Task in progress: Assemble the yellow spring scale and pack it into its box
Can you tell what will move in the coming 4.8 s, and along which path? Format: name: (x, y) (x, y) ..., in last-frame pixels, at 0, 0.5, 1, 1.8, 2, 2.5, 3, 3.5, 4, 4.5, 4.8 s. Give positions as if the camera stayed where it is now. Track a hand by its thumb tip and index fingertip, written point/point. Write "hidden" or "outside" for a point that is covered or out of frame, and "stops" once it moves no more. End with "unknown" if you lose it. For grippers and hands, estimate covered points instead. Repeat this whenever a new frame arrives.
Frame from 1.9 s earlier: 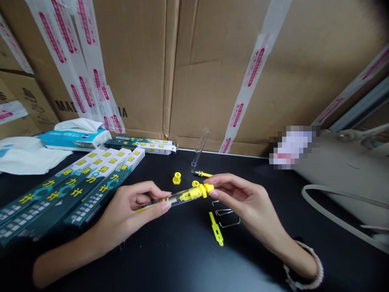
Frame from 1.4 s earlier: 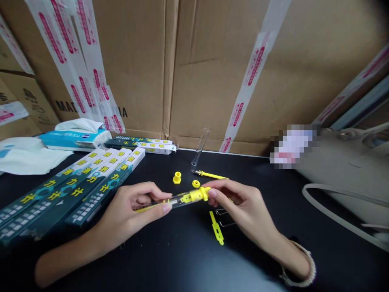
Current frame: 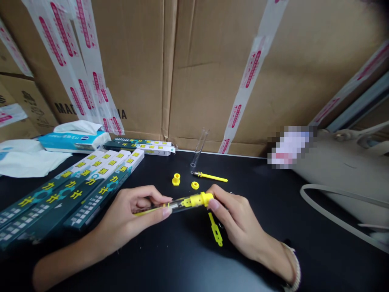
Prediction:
clear tube spring scale with yellow plunger: (164, 208) (165, 212) (165, 204) (165, 203) (167, 203) (167, 203) (166, 201) (165, 202) (163, 206) stops
yellow scale top cap: (207, 199) (205, 203) (203, 187) (201, 181) (202, 182) (203, 183) (202, 179) stops
left hand: (173, 210)/(167, 211) (174, 215)/(170, 214) (174, 202)/(166, 208) (176, 199)/(171, 204) (175, 200)/(172, 204) (175, 199)/(172, 204) (176, 196)/(169, 204) (174, 199)/(171, 203) (160, 188)/(171, 200) (162, 189)/(170, 203) (164, 189)/(170, 204)
right hand: (207, 199)/(212, 214) (205, 198)/(210, 213) (202, 189)/(198, 179) (203, 185)/(206, 192) (200, 186)/(198, 177) (202, 186)/(199, 173) (201, 186)/(205, 186) (200, 187)/(197, 167) (198, 186)/(197, 179) (198, 185)/(197, 173) (197, 186)/(199, 174)

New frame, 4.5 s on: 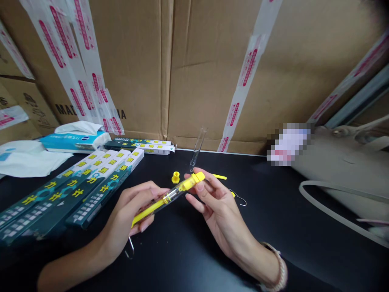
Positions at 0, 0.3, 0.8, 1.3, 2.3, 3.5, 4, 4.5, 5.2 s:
left hand: (161, 186)/(170, 199) (163, 186)/(169, 200) (168, 189)/(169, 201) (179, 202)/(166, 203) stops
right hand: (196, 181)/(195, 170) (195, 182)/(197, 171) (197, 182)/(200, 170) (196, 183)/(199, 178) (196, 183)/(198, 176) (197, 182)/(197, 175) (196, 183)/(197, 172) (197, 182)/(196, 173) (197, 181)/(192, 170)

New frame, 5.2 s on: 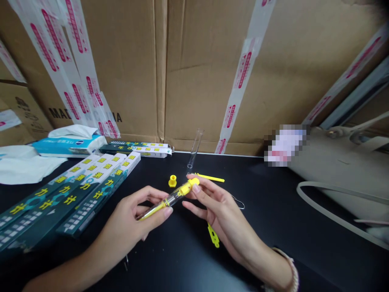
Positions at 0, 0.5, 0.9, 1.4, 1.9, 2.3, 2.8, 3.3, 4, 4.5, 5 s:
clear tube spring scale with yellow plunger: (160, 206) (160, 211) (160, 211) (162, 212) (160, 218) (158, 212) (155, 218) (154, 219) (143, 229) (142, 233) (141, 232)
yellow scale top cap: (194, 182) (196, 186) (196, 188) (195, 196) (196, 206) (191, 199) (189, 202) (189, 205) (184, 222) stops
U-shaped metal wire handle: hidden (219, 211) (219, 211) (219, 211) (221, 210) (214, 192) (191, 206) (190, 207) (187, 221) (185, 232) (187, 232)
left hand: (174, 207)/(169, 201) (174, 211)/(174, 196) (173, 210)/(175, 198) (171, 214)/(179, 205) (176, 216)/(179, 217) (178, 204)/(173, 216) (178, 212)/(178, 214) (176, 213)/(178, 210) (176, 224)/(165, 229) (176, 228)/(170, 231) (181, 225)/(172, 228)
right hand: (192, 186)/(189, 175) (192, 186)/(188, 182) (193, 190)/(187, 182) (200, 195)/(194, 178) (213, 201)/(214, 204) (213, 181)/(206, 182) (193, 196)/(189, 197) (193, 199)/(184, 198) (192, 224)/(181, 214) (191, 224)/(184, 224) (194, 220)/(184, 226)

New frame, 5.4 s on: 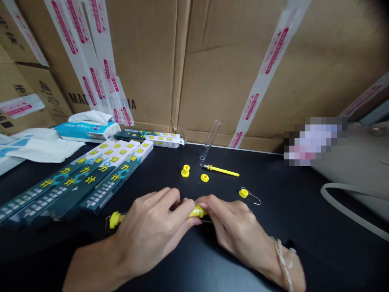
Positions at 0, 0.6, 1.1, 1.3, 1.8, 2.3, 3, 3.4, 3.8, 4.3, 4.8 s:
clear tube spring scale with yellow plunger: (158, 216) (157, 211) (158, 206) (162, 213) (159, 211) (167, 208) (161, 216) (165, 213) (194, 188) (210, 176) (207, 180)
yellow scale top cap: (202, 211) (202, 208) (206, 209) (207, 208) (207, 212) (204, 200) (203, 210) (205, 204) (227, 170) (246, 163) (243, 166)
U-shaped metal wire handle: (207, 220) (206, 213) (208, 215) (210, 221) (211, 220) (214, 202) (214, 208) (215, 204) (239, 169) (246, 157) (241, 157)
left hand: (197, 215)/(186, 216) (195, 213)/(182, 211) (190, 204)/(183, 206) (188, 204)/(184, 203) (196, 215)/(179, 210) (192, 206)/(192, 196) (198, 217)/(186, 205) (190, 211)/(184, 206) (182, 210)/(175, 202) (180, 178)/(176, 193) (190, 200)/(185, 199)
right hand: (209, 207)/(198, 212) (206, 204)/(193, 203) (198, 219)/(194, 204) (210, 211)/(196, 198) (205, 218)/(196, 206) (204, 198)/(194, 187) (204, 198)/(197, 203) (200, 206)/(202, 204) (231, 165)/(233, 168) (249, 150)/(239, 157) (245, 153)/(234, 155)

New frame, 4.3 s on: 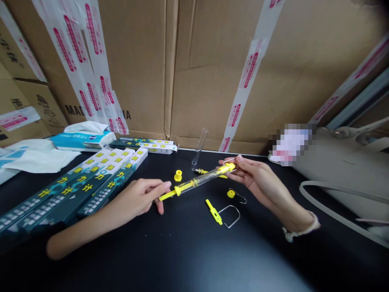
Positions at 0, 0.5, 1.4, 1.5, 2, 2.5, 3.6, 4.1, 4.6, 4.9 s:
clear tube spring scale with yellow plunger: (201, 180) (198, 184) (197, 183) (199, 187) (235, 161) (236, 163) (265, 151) (241, 169) (239, 168) (245, 170)
yellow scale top cap: (230, 167) (227, 170) (225, 164) (229, 164) (278, 147) (282, 147) (315, 136) (275, 142) (284, 144) (306, 148)
U-shaped metal wire handle: (232, 161) (227, 162) (212, 175) (214, 177) (257, 156) (258, 157) (290, 147) (264, 155) (265, 154) (271, 160)
long teal and white scale box: (143, 147) (143, 147) (143, 147) (143, 147) (143, 147) (143, 146) (173, 222) (142, 232) (143, 241) (136, 239)
left hand: (173, 182)/(170, 197) (182, 202)/(179, 202) (186, 200)/(183, 211) (189, 204)/(188, 215) (165, 161)/(165, 150) (169, 152)/(172, 144) (192, 205)/(199, 176) (199, 215)/(199, 206) (208, 226)/(190, 197) (202, 231)/(187, 195)
right hand: (234, 156)/(226, 161) (230, 158)/(221, 160) (204, 177)/(197, 167) (200, 181)/(194, 175) (232, 158)/(230, 153) (234, 160)/(231, 154) (267, 141)/(256, 135) (251, 157)/(234, 150) (249, 159)/(236, 146) (248, 168)/(236, 152)

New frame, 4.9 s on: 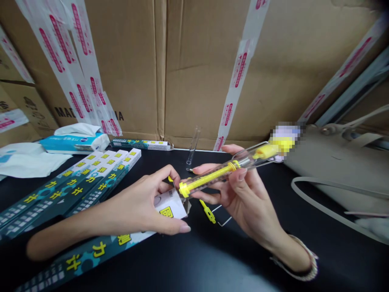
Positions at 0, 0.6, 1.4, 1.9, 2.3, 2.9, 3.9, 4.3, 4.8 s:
clear tube spring scale with yellow plunger: (231, 168) (223, 169) (230, 174) (211, 184) (196, 194) (193, 196) (186, 190) (183, 196) hidden
yellow scale top cap: (286, 144) (269, 145) (282, 153) (261, 163) (235, 175) (222, 184) (201, 182) (190, 194) (185, 198)
U-shaped metal wire handle: (255, 157) (244, 160) (255, 166) (235, 176) (211, 185) (196, 196) (183, 185) hidden hidden
long teal and white scale box: (113, 242) (115, 244) (111, 246) (113, 245) (115, 243) (111, 253) (113, 240) stops
left hand: (192, 230)/(178, 195) (192, 226)/(174, 194) (192, 227)/(175, 193) (191, 223)/(176, 192) (191, 222)/(178, 192) (195, 231)/(180, 197) (187, 210)/(176, 185) (187, 216)/(180, 186) (187, 219)/(180, 190)
right hand: (233, 166)/(223, 151) (220, 169)/(213, 160) (226, 174)/(221, 165) (202, 189)/(197, 178) (212, 175)/(205, 174) (199, 195)/(191, 189) (195, 185)/(190, 181) (182, 209)/(188, 192) (183, 200)/(182, 196)

